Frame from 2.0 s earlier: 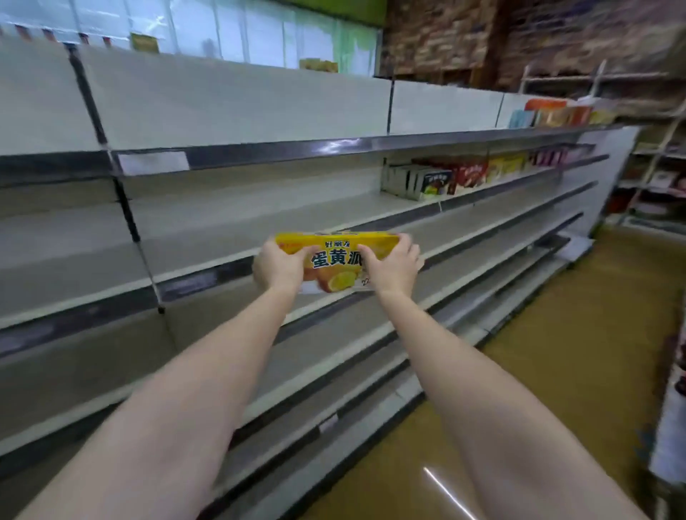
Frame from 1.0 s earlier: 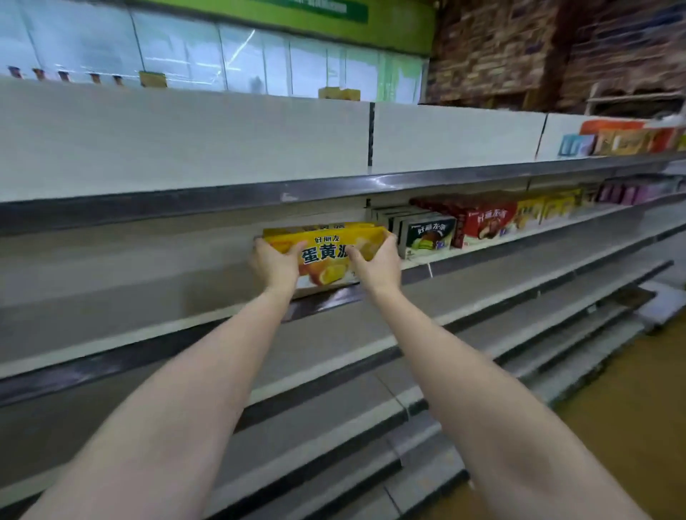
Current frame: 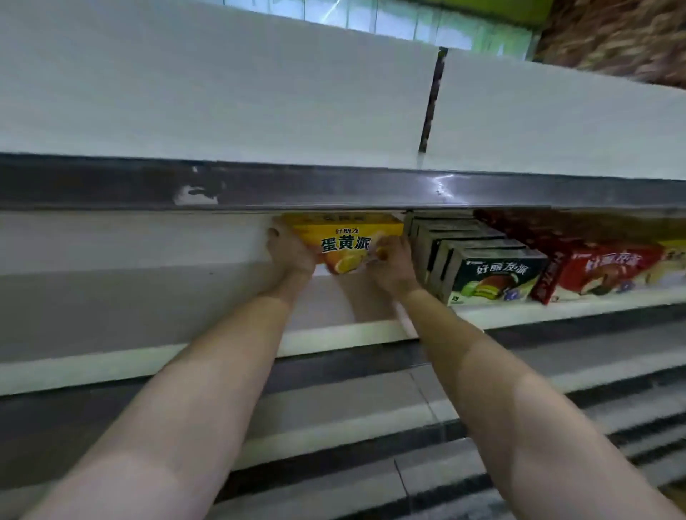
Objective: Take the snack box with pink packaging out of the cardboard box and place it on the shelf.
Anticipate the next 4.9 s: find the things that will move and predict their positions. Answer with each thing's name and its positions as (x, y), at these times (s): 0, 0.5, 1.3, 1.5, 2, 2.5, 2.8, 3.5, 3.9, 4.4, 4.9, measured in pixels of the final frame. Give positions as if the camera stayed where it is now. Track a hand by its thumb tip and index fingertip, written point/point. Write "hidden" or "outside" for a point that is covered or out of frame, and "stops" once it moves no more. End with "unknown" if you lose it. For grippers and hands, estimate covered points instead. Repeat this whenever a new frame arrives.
left hand: (318, 251)/(280, 226) (282, 264)/(269, 260) unknown
right hand: (375, 262)/(379, 247) (329, 271)/(341, 257) unknown

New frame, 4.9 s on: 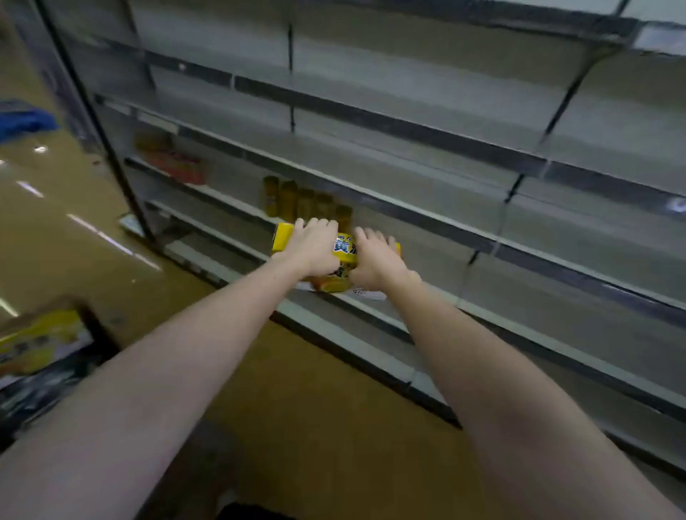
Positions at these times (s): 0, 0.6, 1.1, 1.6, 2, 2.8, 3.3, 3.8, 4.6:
yellow egg-yolk pie box: (338, 259) outside outside outside outside outside outside hidden hidden
left hand: (326, 257)/(330, 239) (676, 243)/outside outside outside outside outside outside (458, 352)/(448, 343) (151, 415)/(136, 400)
right hand: (350, 274)/(357, 244) outside outside outside outside outside outside (481, 333)/(474, 319) (191, 381)/(184, 374)

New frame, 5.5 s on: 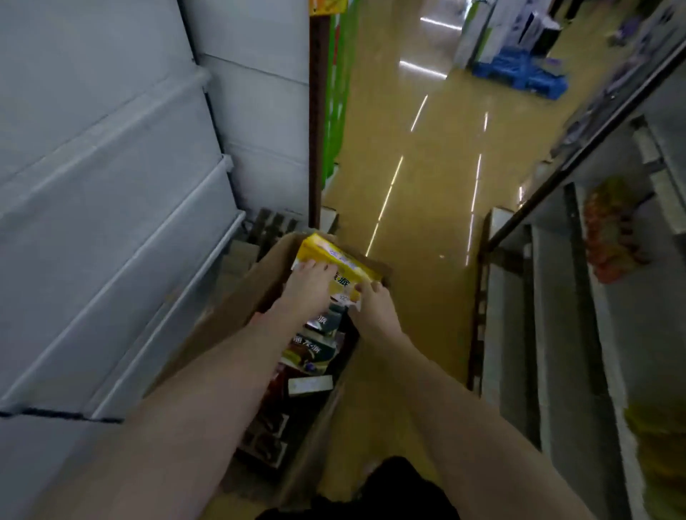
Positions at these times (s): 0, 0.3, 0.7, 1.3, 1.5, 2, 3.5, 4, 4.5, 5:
yellow egg-yolk pie box: (339, 272) (330, 271) (327, 281) (179, 352) outside hidden hidden hidden hidden hidden
left hand: (325, 289)/(332, 270) (326, 264)/(332, 246) (327, 258)/(330, 247) (198, 365)/(159, 342) outside unknown
right hand: (353, 307)/(357, 290) (347, 276)/(351, 260) (334, 277)/(343, 257) (206, 365)/(171, 329) outside unknown

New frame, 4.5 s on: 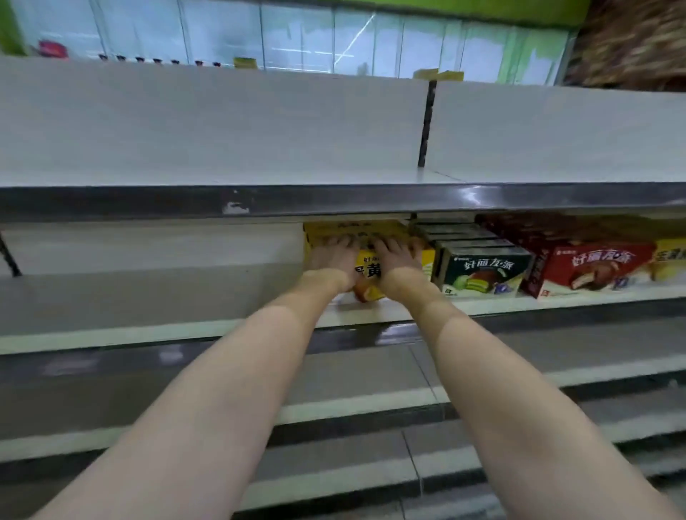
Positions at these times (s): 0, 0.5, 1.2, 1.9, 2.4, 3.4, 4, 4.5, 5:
left hand: (361, 274)/(358, 239) (188, 319)/(185, 314) outside unknown
right hand: (359, 278)/(373, 240) (247, 310)/(235, 291) outside unknown

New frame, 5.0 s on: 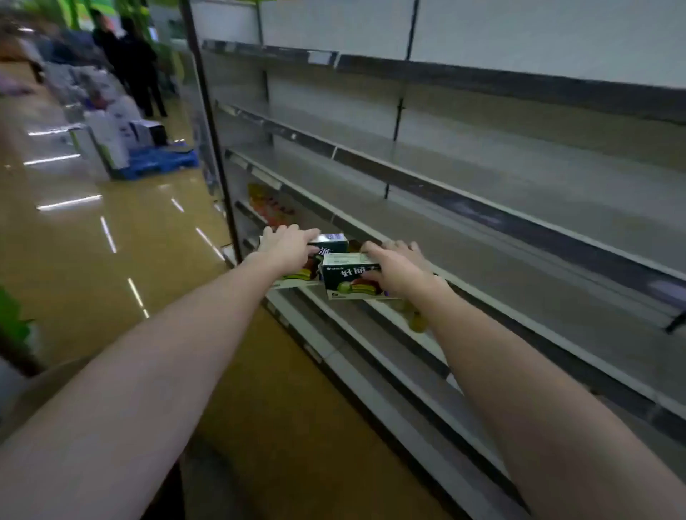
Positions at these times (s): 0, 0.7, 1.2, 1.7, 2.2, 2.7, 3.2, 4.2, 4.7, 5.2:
dark green matcha pie box: (357, 276) outside outside outside outside outside outside outside outside hidden
dark green matcha pie box: (311, 258) (660, 238) outside outside outside outside outside outside outside hidden
left hand: (312, 245)/(316, 234) outside outside outside outside outside outside outside outside (366, 385)/(367, 390)
right hand: (361, 272)/(361, 252) outside outside outside outside outside outside outside outside (404, 376)/(399, 364)

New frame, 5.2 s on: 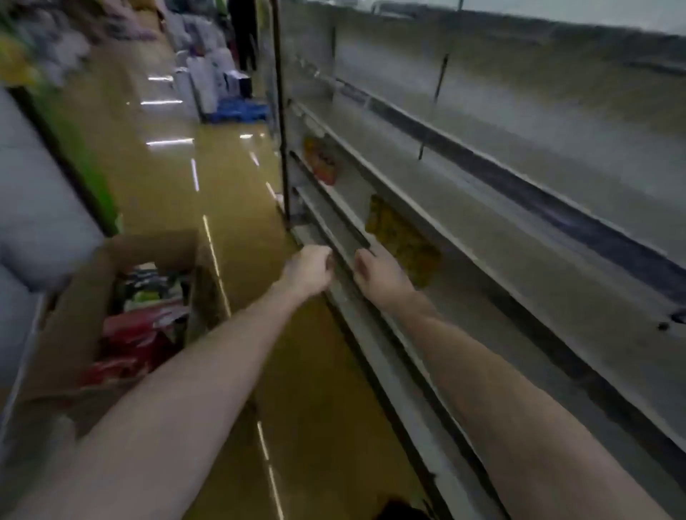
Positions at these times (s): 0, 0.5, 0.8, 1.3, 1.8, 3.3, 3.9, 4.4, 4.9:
dark green matcha pie box: (152, 294) (152, 294) (152, 294) (152, 294) (152, 294) (53, 515) outside hidden hidden
dark green matcha pie box: (148, 280) (148, 280) (148, 280) (148, 280) (148, 280) outside outside hidden hidden
left hand: (327, 268)/(327, 272) (181, 321)/(183, 321) (160, 326)/(161, 323) (150, 310)/(149, 304) (175, 305)/(168, 298) (3, 517)/outside outside unknown
right hand: (357, 268)/(358, 261) (220, 312)/(218, 314) (192, 309)/(188, 307) (173, 289)/(168, 285) (166, 276)/(160, 268) (2, 451)/outside outside unknown

